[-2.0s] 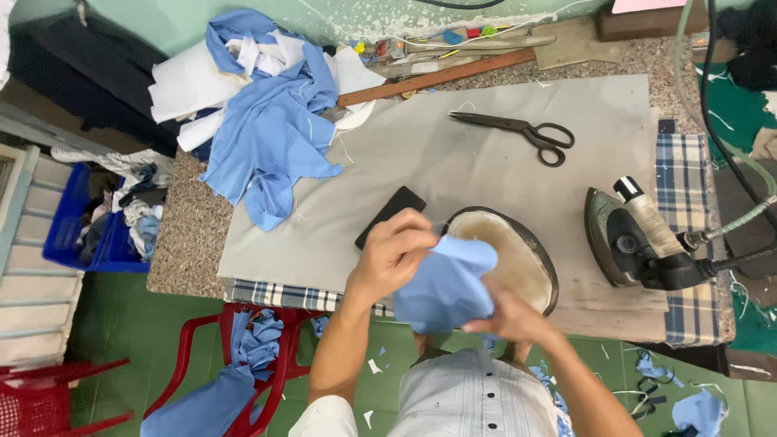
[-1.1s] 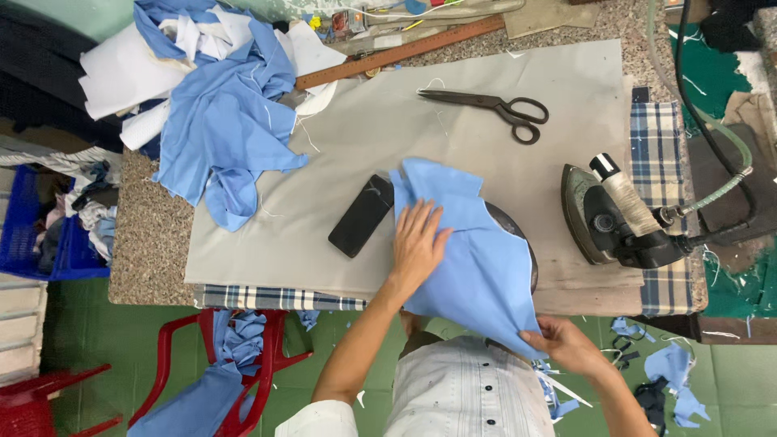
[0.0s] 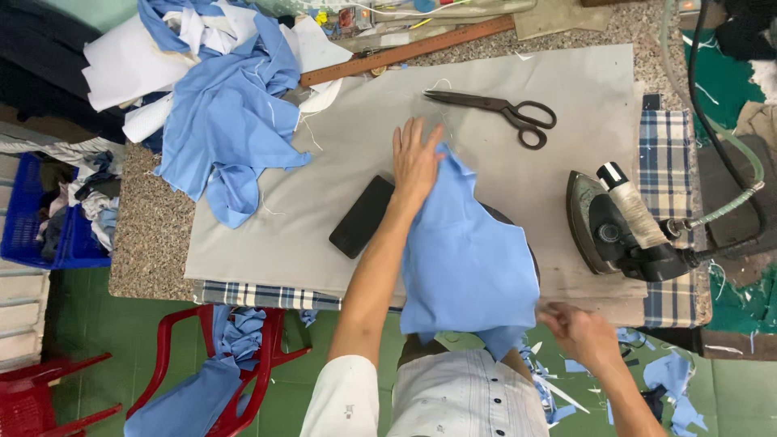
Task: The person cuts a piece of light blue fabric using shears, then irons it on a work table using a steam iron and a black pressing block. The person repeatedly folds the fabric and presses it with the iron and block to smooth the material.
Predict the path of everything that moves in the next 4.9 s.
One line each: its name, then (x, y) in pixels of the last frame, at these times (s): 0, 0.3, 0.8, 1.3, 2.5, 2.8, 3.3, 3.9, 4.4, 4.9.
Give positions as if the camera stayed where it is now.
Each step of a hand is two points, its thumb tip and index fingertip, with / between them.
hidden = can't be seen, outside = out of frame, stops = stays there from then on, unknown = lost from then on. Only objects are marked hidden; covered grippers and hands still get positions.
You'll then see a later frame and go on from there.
light blue fabric piece: (467, 257) (456, 245) (455, 250) (461, 250) (465, 258) (463, 254) (452, 253) (461, 262) (475, 269) (469, 261)
black pressing block: (361, 216) (361, 216) (361, 216) (361, 216) (462, 179) (459, 173) stops
steam iron: (620, 226) (620, 226) (620, 226) (620, 226) (620, 226) (620, 226) (620, 226) (620, 226) (619, 225) (606, 218)
left hand: (443, 154)/(440, 132) (467, 259)/(454, 225) (468, 261)/(455, 224) (472, 228)/(473, 204) (480, 194)/(491, 178) (451, 218)/(447, 187) (485, 267)/(456, 235) (493, 279)/(455, 243) (494, 277)/(461, 243) (565, 306)/(532, 269)
right hand: (543, 313)/(548, 312) (494, 284)/(503, 254) (479, 255)/(503, 224) (477, 292)/(491, 258) (482, 301)/(496, 270) (487, 305)/(497, 271) (487, 260)/(487, 230) (506, 259)/(513, 234) (629, 270)/(649, 241) (599, 194)/(614, 193)

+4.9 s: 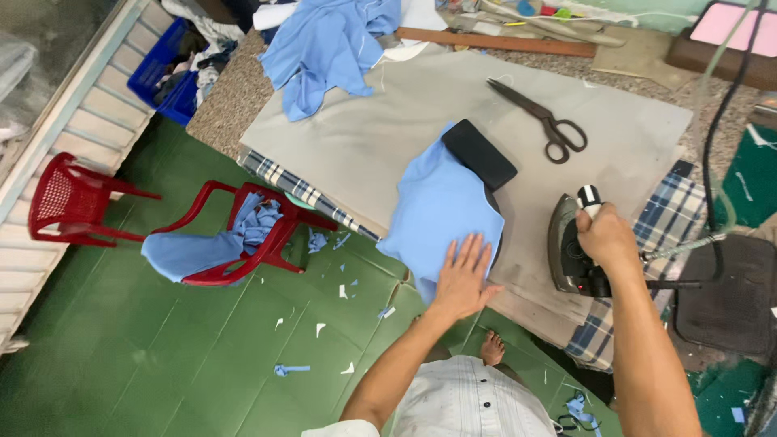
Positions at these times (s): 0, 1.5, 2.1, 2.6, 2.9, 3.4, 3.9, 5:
light blue fabric piece: (444, 212) (429, 200) (427, 205) (422, 204) (427, 205) (432, 205) (438, 201) (447, 202)
steam iron: (585, 246) (466, 197) (473, 205) (465, 209) (465, 196) (466, 194) (485, 205) (524, 234)
left hand: (501, 285)/(491, 244) (456, 263)/(410, 212) (454, 264)/(407, 212) (450, 262)/(405, 212) (456, 265)/(408, 212) (459, 266)/(414, 212) (459, 267)/(414, 211) (456, 275)/(415, 217)
right hand: (581, 211)/(598, 221) (440, 172)/(468, 175) (449, 160)/(474, 169) (442, 168)/(472, 176) (439, 158)/(469, 163) (440, 165)/(469, 168) (458, 179)/(488, 181) (508, 215)/(536, 217)

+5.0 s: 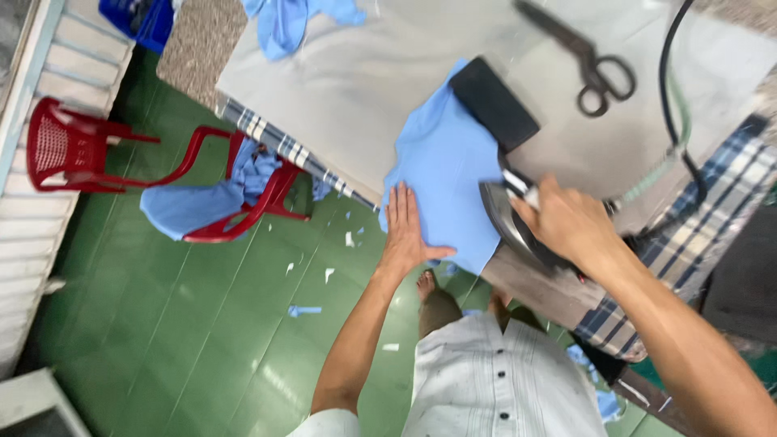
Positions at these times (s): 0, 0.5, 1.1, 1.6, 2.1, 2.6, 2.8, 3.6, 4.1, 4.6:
light blue fabric piece: (447, 176) (452, 182) (452, 183) (452, 182) (453, 181) (448, 181) (447, 179) (443, 188) (441, 191) (456, 184)
black pressing block: (494, 103) (494, 103) (489, 109) (531, 107) (529, 117) (460, 172) (463, 162) (464, 165) (466, 154) (513, 124)
steam iron: (534, 222) (626, 238) (631, 246) stops
left hand: (455, 260)/(410, 194) (453, 257)/(405, 194) (451, 261)/(405, 193) (446, 259)/(405, 191) (401, 190)/(396, 148) (421, 182)/(426, 140) (420, 183)/(426, 138) (421, 189)/(429, 146) (429, 191)/(431, 145) (434, 191)/(433, 140)
right hand: (515, 206)/(550, 205) (615, 216)/(660, 203) (528, 162)/(517, 138) (523, 142)/(548, 122) (496, 119)/(529, 82) (438, 168)/(457, 156) (442, 159)/(460, 149) (438, 166)/(461, 153) (447, 166)/(462, 144) (490, 133)/(510, 108)

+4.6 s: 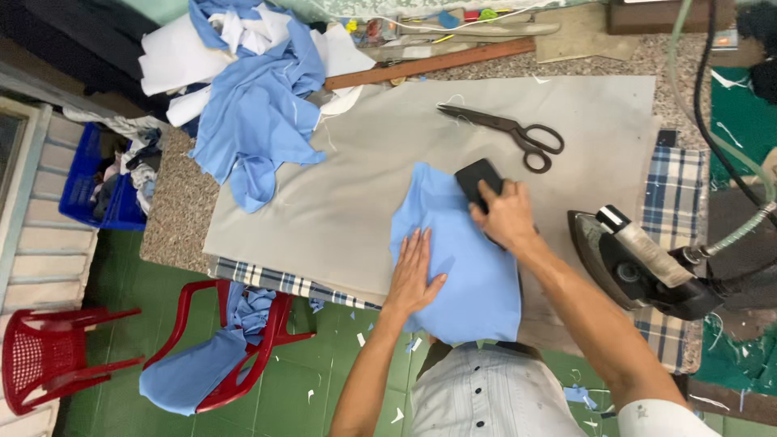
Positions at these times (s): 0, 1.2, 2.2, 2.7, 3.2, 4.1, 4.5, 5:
light blue fabric piece: (459, 261) (443, 262) (423, 262) stops
black pressing block: (488, 197) (491, 163) (495, 167) (463, 170) (380, 313) (426, 320) (430, 316) (452, 303)
steam iron: (639, 263) (639, 263) (637, 269) (632, 267) (602, 283) (453, 247) (471, 235) (526, 247)
left hand: (448, 278)/(429, 235) (372, 224)/(364, 226) (491, 190)/(518, 164) (477, 188)/(470, 149) (404, 317)/(385, 292) (452, 329)/(433, 309) (450, 325)/(432, 304) (469, 317)/(450, 289)
right hand: (473, 211)/(481, 185) (520, 288)/(522, 270) (627, 299)/(650, 273) (627, 259)/(640, 229) (571, 269)/(586, 241) (414, 257)/(428, 242) (434, 236)/(454, 222) (501, 237)/(516, 226)

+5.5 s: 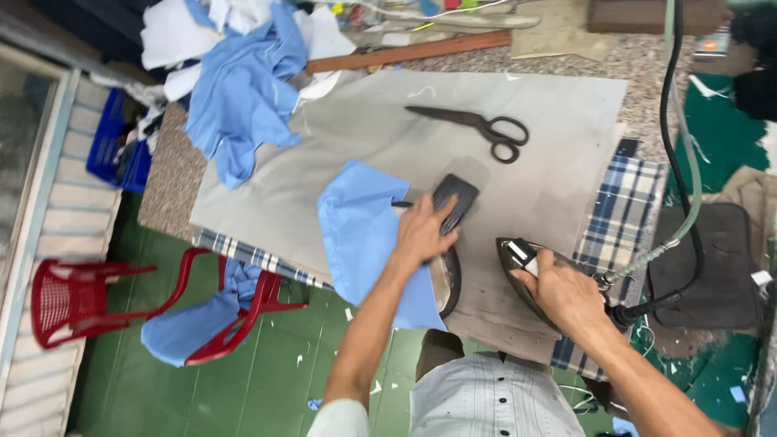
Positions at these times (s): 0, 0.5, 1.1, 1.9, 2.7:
light blue fabric piece: (370, 243) (370, 243) (387, 255) (355, 237) (364, 233)
black pressing block: (446, 211) (472, 139) (468, 138) (468, 138) (475, 140)
steam iron: (549, 282) (531, 262) (536, 266) (536, 266) (530, 289)
dark metal shears: (477, 121) (470, 105) stops
left hand: (457, 231)/(455, 199) (459, 167)/(470, 149) (369, 197)/(361, 190) (383, 247)/(390, 224) (478, 166)/(479, 132)
right hand: (516, 274)/(541, 267) (515, 272)/(550, 249) (430, 337)/(445, 326) (401, 320)/(409, 291) (518, 269)/(543, 260)

